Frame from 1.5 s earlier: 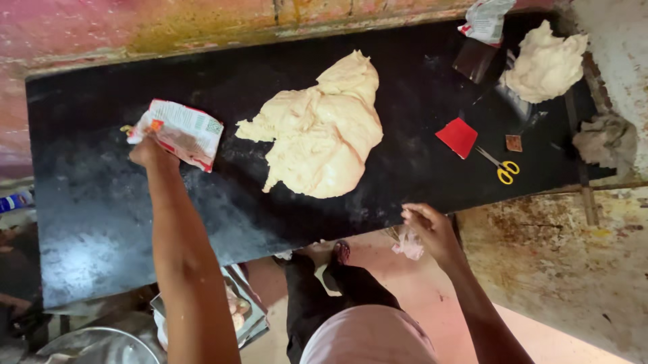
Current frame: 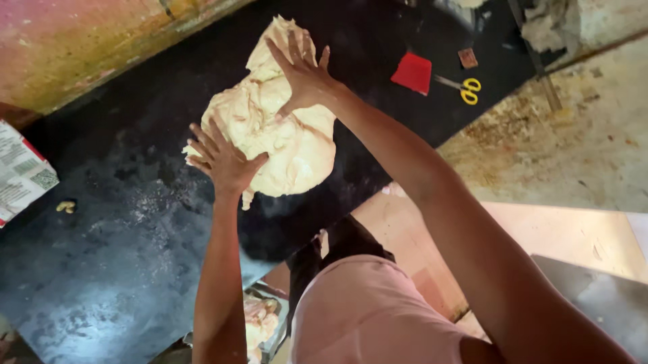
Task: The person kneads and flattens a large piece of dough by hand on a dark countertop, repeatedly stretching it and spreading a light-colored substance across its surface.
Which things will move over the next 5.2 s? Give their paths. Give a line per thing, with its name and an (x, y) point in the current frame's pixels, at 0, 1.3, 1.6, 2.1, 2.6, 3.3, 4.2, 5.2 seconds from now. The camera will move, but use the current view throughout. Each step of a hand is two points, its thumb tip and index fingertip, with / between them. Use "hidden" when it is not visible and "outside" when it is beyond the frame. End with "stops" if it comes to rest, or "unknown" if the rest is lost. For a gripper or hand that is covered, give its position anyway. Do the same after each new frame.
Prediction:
large piece of dough: (273, 121) (284, 155) (286, 192) (253, 150) (216, 119) (272, 180) (287, 187) (296, 91)
left hand: (269, 155)/(209, 119) (272, 176)/(251, 165) (219, 224)/(143, 202) (272, 209)/(257, 179) (121, 135)/(111, 125) (247, 158)/(216, 119) (267, 216)/(253, 189) (300, 190)/(291, 166)
right hand: (280, 120)/(274, 38) (291, 136)/(278, 117) (325, 133)/(306, 88) (317, 172)/(290, 151) (294, 71)/(279, 57) (264, 144)/(227, 102) (326, 177)/(301, 146) (386, 146)/(378, 130)

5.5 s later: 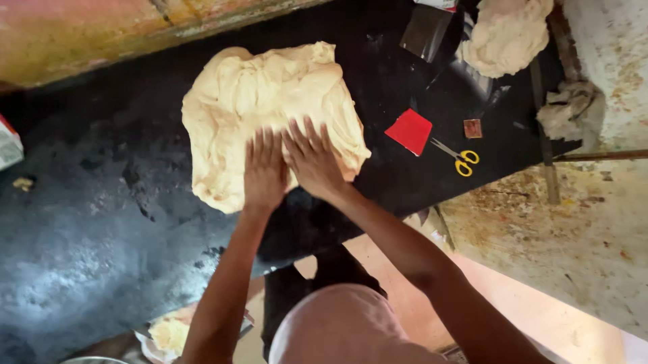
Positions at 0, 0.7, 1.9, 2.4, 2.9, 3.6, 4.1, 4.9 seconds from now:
large piece of dough: (273, 121) (288, 126) (283, 130) (255, 114) (250, 112) (279, 149) (290, 115) (294, 130)
left hand: (288, 166)/(282, 137) (281, 84)/(268, 56) (219, 168)/(209, 129) (229, 204)/(225, 165) (191, 154)/(183, 122) (246, 110)/(216, 93) (257, 92)/(225, 38) (307, 208)/(306, 171)
right hand: (287, 160)/(286, 132) (296, 46)/(291, 25) (257, 132)/(256, 89) (277, 200)/(265, 160) (293, 157)/(287, 101) (255, 111)/(244, 86) (305, 35)/outside (349, 197)/(342, 160)

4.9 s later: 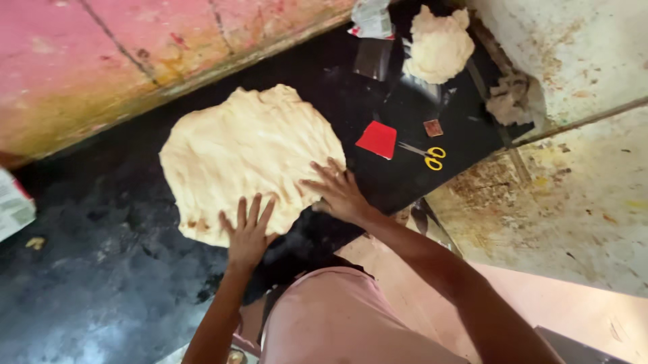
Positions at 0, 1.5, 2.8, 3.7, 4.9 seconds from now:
large piece of dough: (253, 162) (235, 183) (249, 192) (265, 209) (250, 211)
left hand: (280, 230)/(271, 196) (242, 275)/(233, 240) (242, 237)/(224, 206) (269, 201)/(241, 172) (259, 195)/(244, 176)
right hand: (316, 212)/(303, 180) (268, 231)/(257, 200) (254, 219)/(246, 192) (265, 176)/(235, 156) (260, 139)/(248, 98)

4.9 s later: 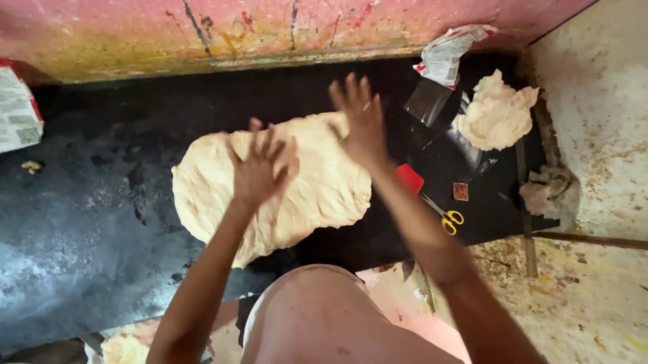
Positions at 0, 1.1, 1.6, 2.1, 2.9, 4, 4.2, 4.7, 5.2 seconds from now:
large piece of dough: (275, 184) (277, 171) (290, 170) (284, 172) (273, 162) (266, 154) (273, 155) (255, 174) (258, 164)
left hand: (287, 171)/(281, 147) (281, 215)/(278, 204) (245, 222)/(267, 204) (178, 226)/(181, 202) (158, 102)/(150, 83) (230, 229)/(225, 192) (236, 187)/(221, 160) (145, 196)/(96, 165) (155, 177)/(119, 150)
right hand: (320, 120)/(329, 78) (373, 196)/(374, 183) (334, 199)/(316, 180) (309, 203)/(315, 173) (207, 209)/(193, 190) (267, 221)/(271, 185) (280, 184)/(279, 174) (253, 232)/(250, 205) (226, 129)/(239, 104)

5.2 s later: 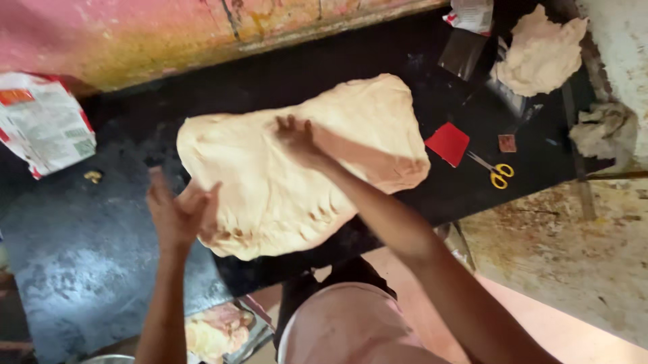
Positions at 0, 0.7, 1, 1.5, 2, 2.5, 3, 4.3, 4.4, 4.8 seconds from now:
large piece of dough: (299, 167) (296, 144) (288, 151) (292, 171) (304, 176) (304, 175) (305, 184) (292, 157) (287, 158) (286, 158)
left hand: (208, 198)/(171, 179) (284, 138)/(281, 109) (327, 178)/(324, 149) (355, 203)/(351, 182) (364, 264)/(369, 225) (319, 174)/(308, 141) (293, 131)/(294, 111) (225, 105)/(213, 67) (221, 119)/(203, 85) (241, 195)/(244, 172)
right hand: (263, 140)/(269, 112) (316, 113)/(312, 86) (338, 179)/(342, 149) (385, 188)/(388, 167) (400, 233)/(399, 213) (372, 114)/(381, 119) (320, 136)/(313, 105) (256, 142)/(262, 112) (265, 147)/(266, 120) (275, 173)/(282, 139)

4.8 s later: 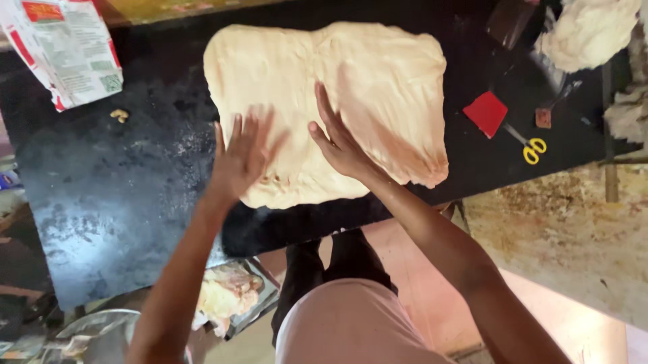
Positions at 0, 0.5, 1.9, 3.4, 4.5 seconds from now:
large piece of dough: (324, 113) (320, 132) (356, 140) (336, 154) (338, 131)
left hand: (270, 153)/(277, 126) (303, 224)/(294, 189) (407, 203)/(415, 162) (364, 69)/(349, 28) (268, 43)/(236, 16)
right hand: (315, 128)/(323, 91) (375, 71)/(325, 50) (410, 170)/(421, 144) (401, 52)/(403, 40) (311, 70)/(327, 23)

